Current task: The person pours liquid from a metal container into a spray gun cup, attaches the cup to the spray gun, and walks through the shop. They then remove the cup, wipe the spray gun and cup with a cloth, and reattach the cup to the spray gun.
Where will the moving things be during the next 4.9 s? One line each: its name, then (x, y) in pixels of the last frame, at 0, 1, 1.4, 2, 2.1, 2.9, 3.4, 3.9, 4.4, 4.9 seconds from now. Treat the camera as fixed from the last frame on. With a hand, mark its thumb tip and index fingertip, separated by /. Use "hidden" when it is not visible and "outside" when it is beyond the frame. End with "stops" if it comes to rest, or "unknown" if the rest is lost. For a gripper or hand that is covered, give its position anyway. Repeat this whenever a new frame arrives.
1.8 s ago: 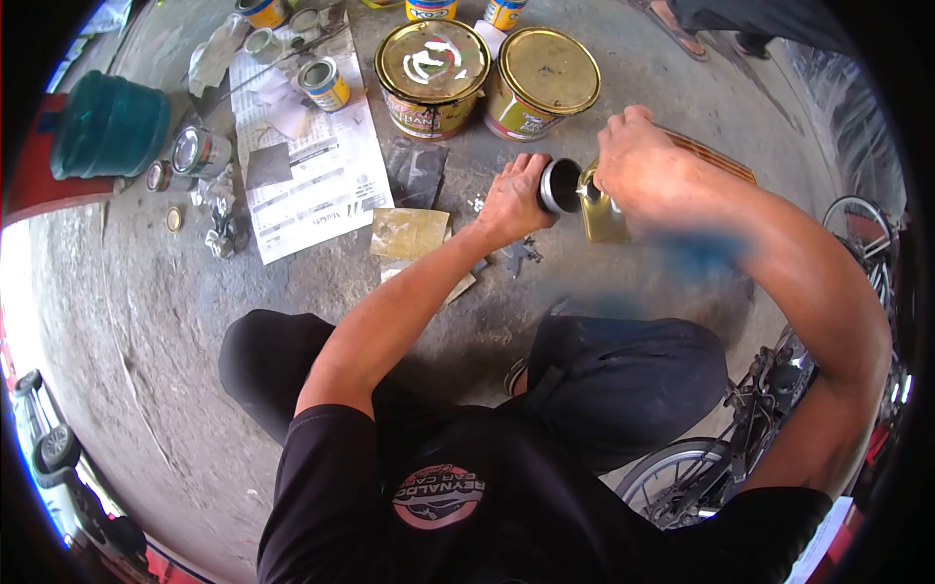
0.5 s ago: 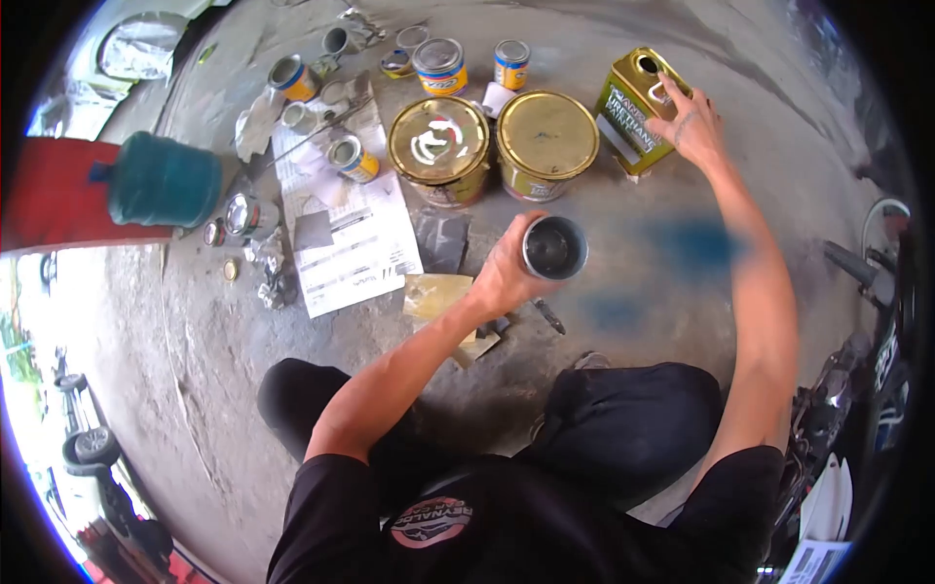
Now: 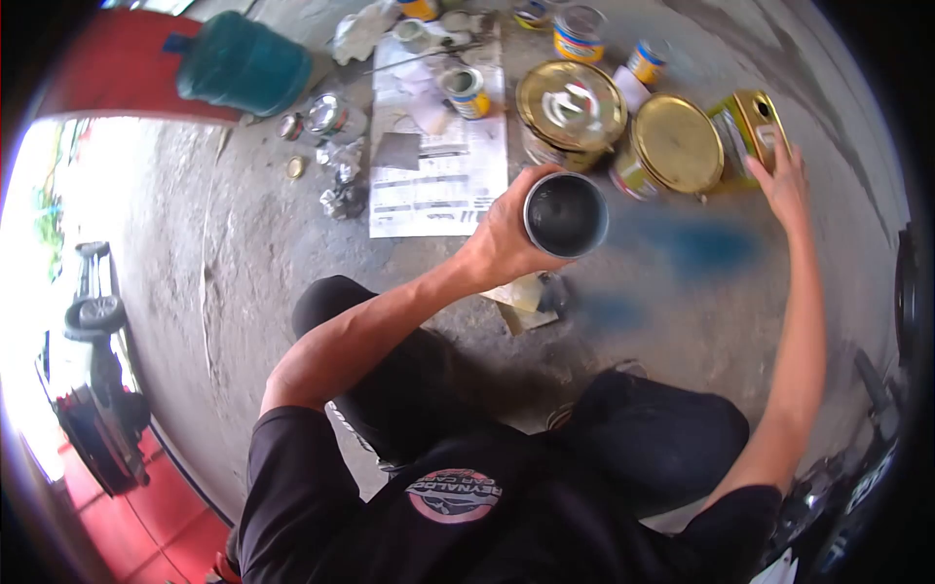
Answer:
metal spray gun with cup: (564, 222) (368, 141) (383, 174) (361, 188) (348, 198) (312, 185) (296, 194) (311, 196) (322, 184) (334, 189)
left hand: (575, 259)/(562, 172) (354, 152)/(302, 111) (464, 233)/(461, 190) (487, 254)/(484, 241) (488, 255)/(487, 243) (498, 254)/(498, 247) (491, 249)/(498, 241) (497, 255)/(494, 246) (501, 261)/(499, 249) (501, 264)/(498, 259)
right hand: (757, 156)/(775, 123) (408, 205)/(403, 179) (404, 225)/(395, 203) (384, 235)/(377, 215) (377, 236)/(370, 217) (341, 222)/(337, 205) (331, 221)/(322, 205) (342, 225)/(331, 210) (347, 225)/(342, 208) (352, 231)/(346, 215)

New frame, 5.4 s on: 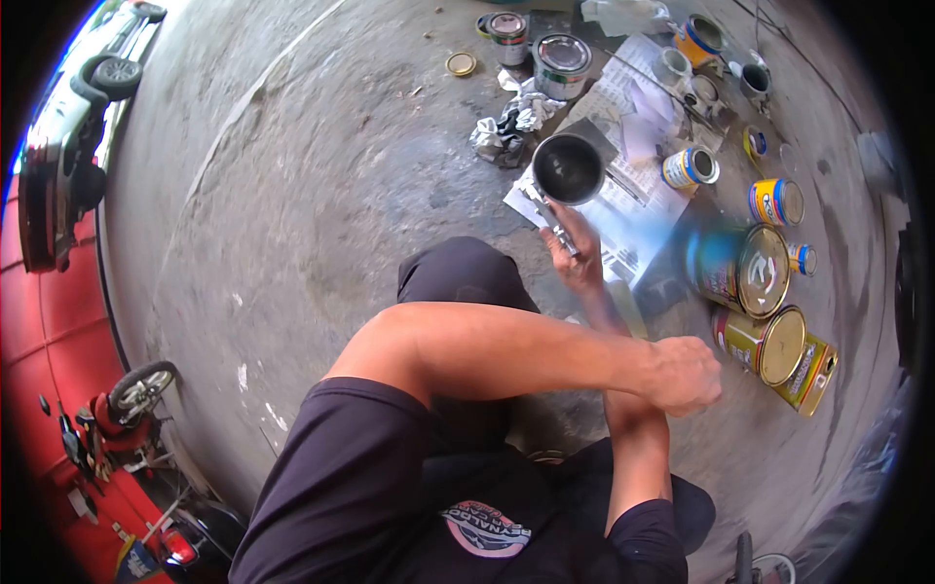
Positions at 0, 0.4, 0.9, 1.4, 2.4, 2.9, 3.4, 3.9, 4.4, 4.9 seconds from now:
metal spray gun with cup: (565, 181) (661, 288) hidden hidden hidden hidden hidden hidden hidden hidden
left hand: (690, 399)/(687, 391) (741, 478)/(731, 469) unknown
right hand: (546, 230)/(552, 204) (635, 357)/(658, 326) unknown

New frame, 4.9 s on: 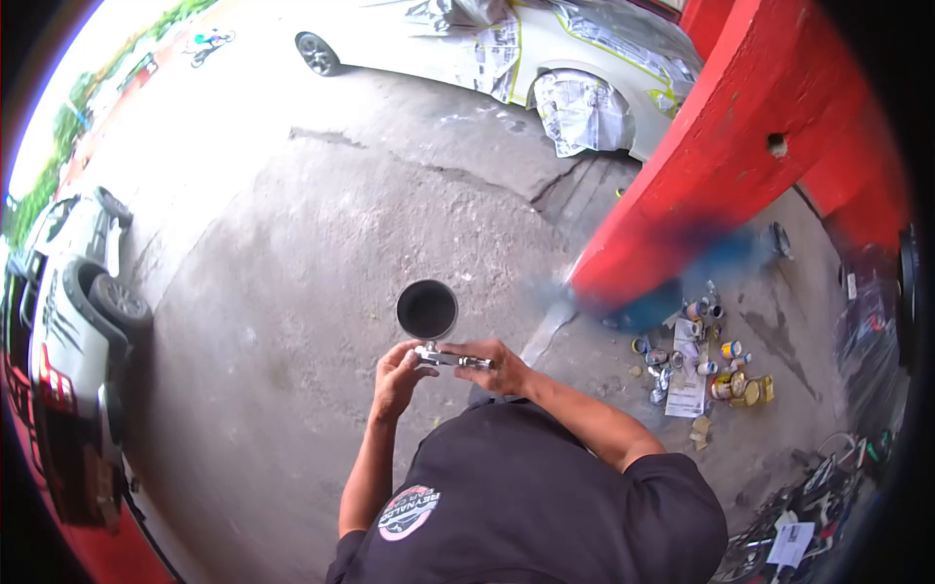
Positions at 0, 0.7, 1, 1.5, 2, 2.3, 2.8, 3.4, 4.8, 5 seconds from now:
metal spray gun with cup: (430, 320) (459, 238) (487, 262) (545, 367) (624, 512) (661, 557) (724, 558) (773, 540) (856, 444) (865, 427)
small metal spray gun air cap: hidden hidden hidden hidden hidden (644, 539) (717, 531) (771, 526) (852, 438) (857, 419)
left hand: (412, 348)/(425, 344) (430, 256)/(441, 248) (445, 256)/(459, 269) (505, 341)/(517, 350) (611, 492)/(606, 496) (645, 538)/(649, 538) (716, 533)/(719, 534) (774, 524)/(768, 528) (854, 437)/(851, 440) (860, 415)/(856, 420)
right hand: (458, 372)/(441, 344) (457, 287)/(453, 257) (452, 297)/(461, 275) (490, 390)/(512, 372) (573, 526)/(595, 514) (620, 570)/(642, 561) (695, 558)/(708, 551) (761, 542)/(768, 536) (850, 452)/(852, 447) (860, 435)/(861, 430)

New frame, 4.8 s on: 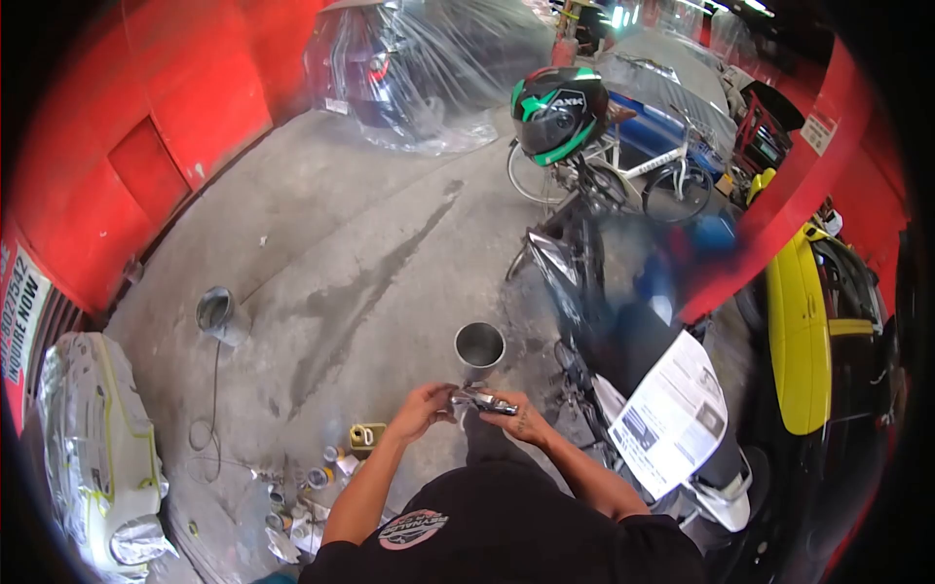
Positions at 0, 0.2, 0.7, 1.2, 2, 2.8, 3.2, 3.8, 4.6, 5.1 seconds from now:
metal spray gun with cup: (479, 358) (452, 277) (393, 183) (378, 132) (398, 94) (340, 78) (307, 72) (281, 71) (281, 60) (309, 46)
small metal spray gun air cap: (449, 400) (419, 320) (361, 153) hidden hidden hidden hidden hidden hidden hidden
left hand: (447, 394)/(457, 390) (412, 308)/(425, 312) (365, 152)/(363, 150) (368, 109)/(370, 107) (387, 75)/(388, 73) (321, 109)/(321, 111) (311, 132)/(313, 135) (261, 118)/(263, 120) (262, 107)/(263, 108) (283, 70)/(283, 71)
right hand: (486, 416)/(477, 391) (463, 326)/(455, 303) (403, 209)/(397, 196) (380, 148)/(378, 139) (399, 104)/(396, 98) (345, 81)/(341, 80) (316, 74)/(311, 73) (285, 74)/(283, 73) (280, 64)/(279, 63) (302, 50)/(305, 49)

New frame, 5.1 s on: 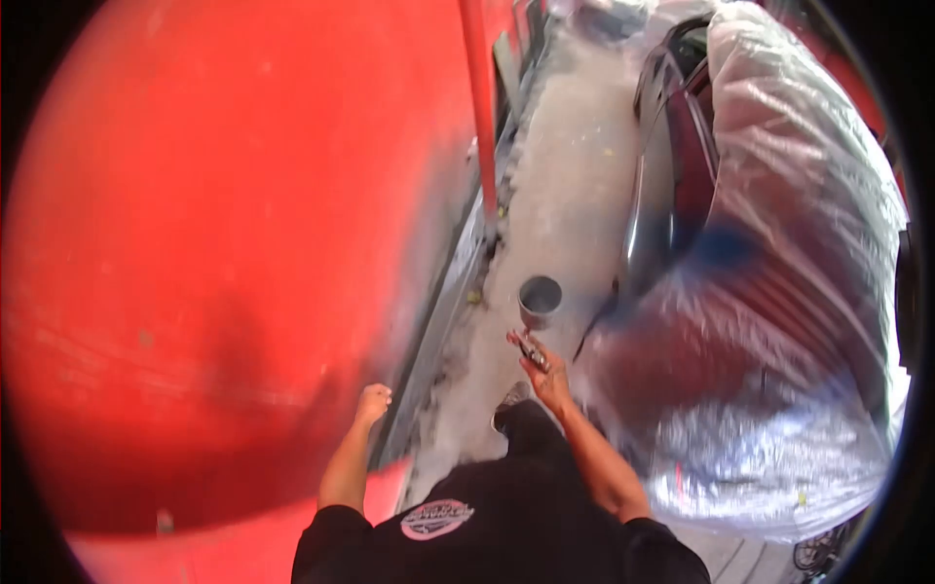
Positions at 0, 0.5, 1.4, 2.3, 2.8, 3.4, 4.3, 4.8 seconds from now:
metal spray gun with cup: (538, 307) (563, 156) (593, 60) (586, 6) outside outside outside outside
left hand: (389, 390)/(391, 393) (463, 280)/(465, 285) (542, 83)/(542, 86) (540, 32)/(538, 34) (550, 25)/(550, 27) (555, 6)/(553, 8) (555, 3)/(555, 4) outside
right hand: (524, 362)/(525, 337) (557, 187)/(558, 170) (593, 70)/(593, 66) (583, 10)/(583, 8) (584, 1)/outside outside outside outside

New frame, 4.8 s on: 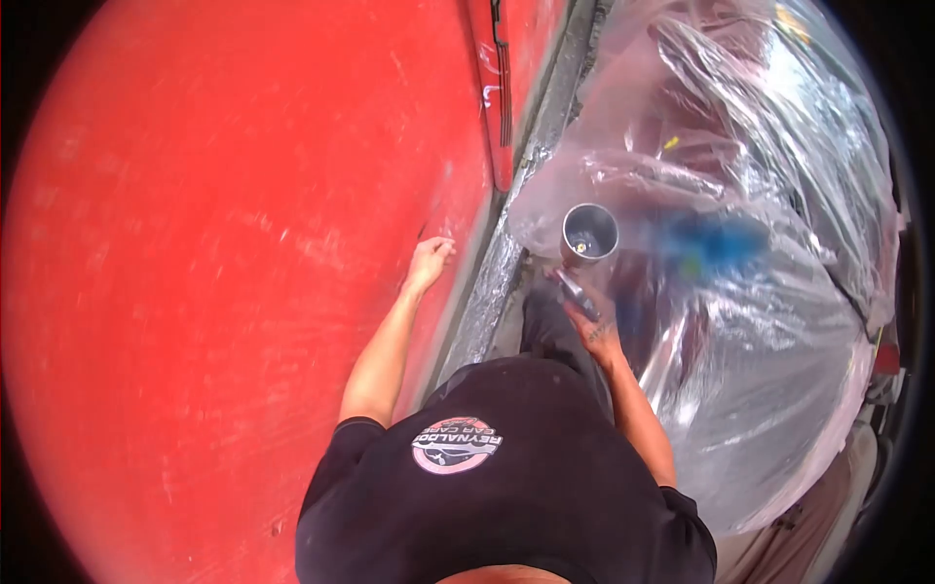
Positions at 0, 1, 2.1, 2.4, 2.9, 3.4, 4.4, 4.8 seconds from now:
metal spray gun with cup: (589, 242) (619, 18) outside outside outside outside outside outside
left hand: (450, 244)/(453, 245) (548, 53)/(546, 49) (519, 35)/(519, 40) (522, 32)/(522, 38) (530, 25)/(529, 30) (547, 2)/(545, 5) outside outside
right hand: (567, 306)/(570, 275) (620, 39)/(617, 27) outside outside outside outside outside outside

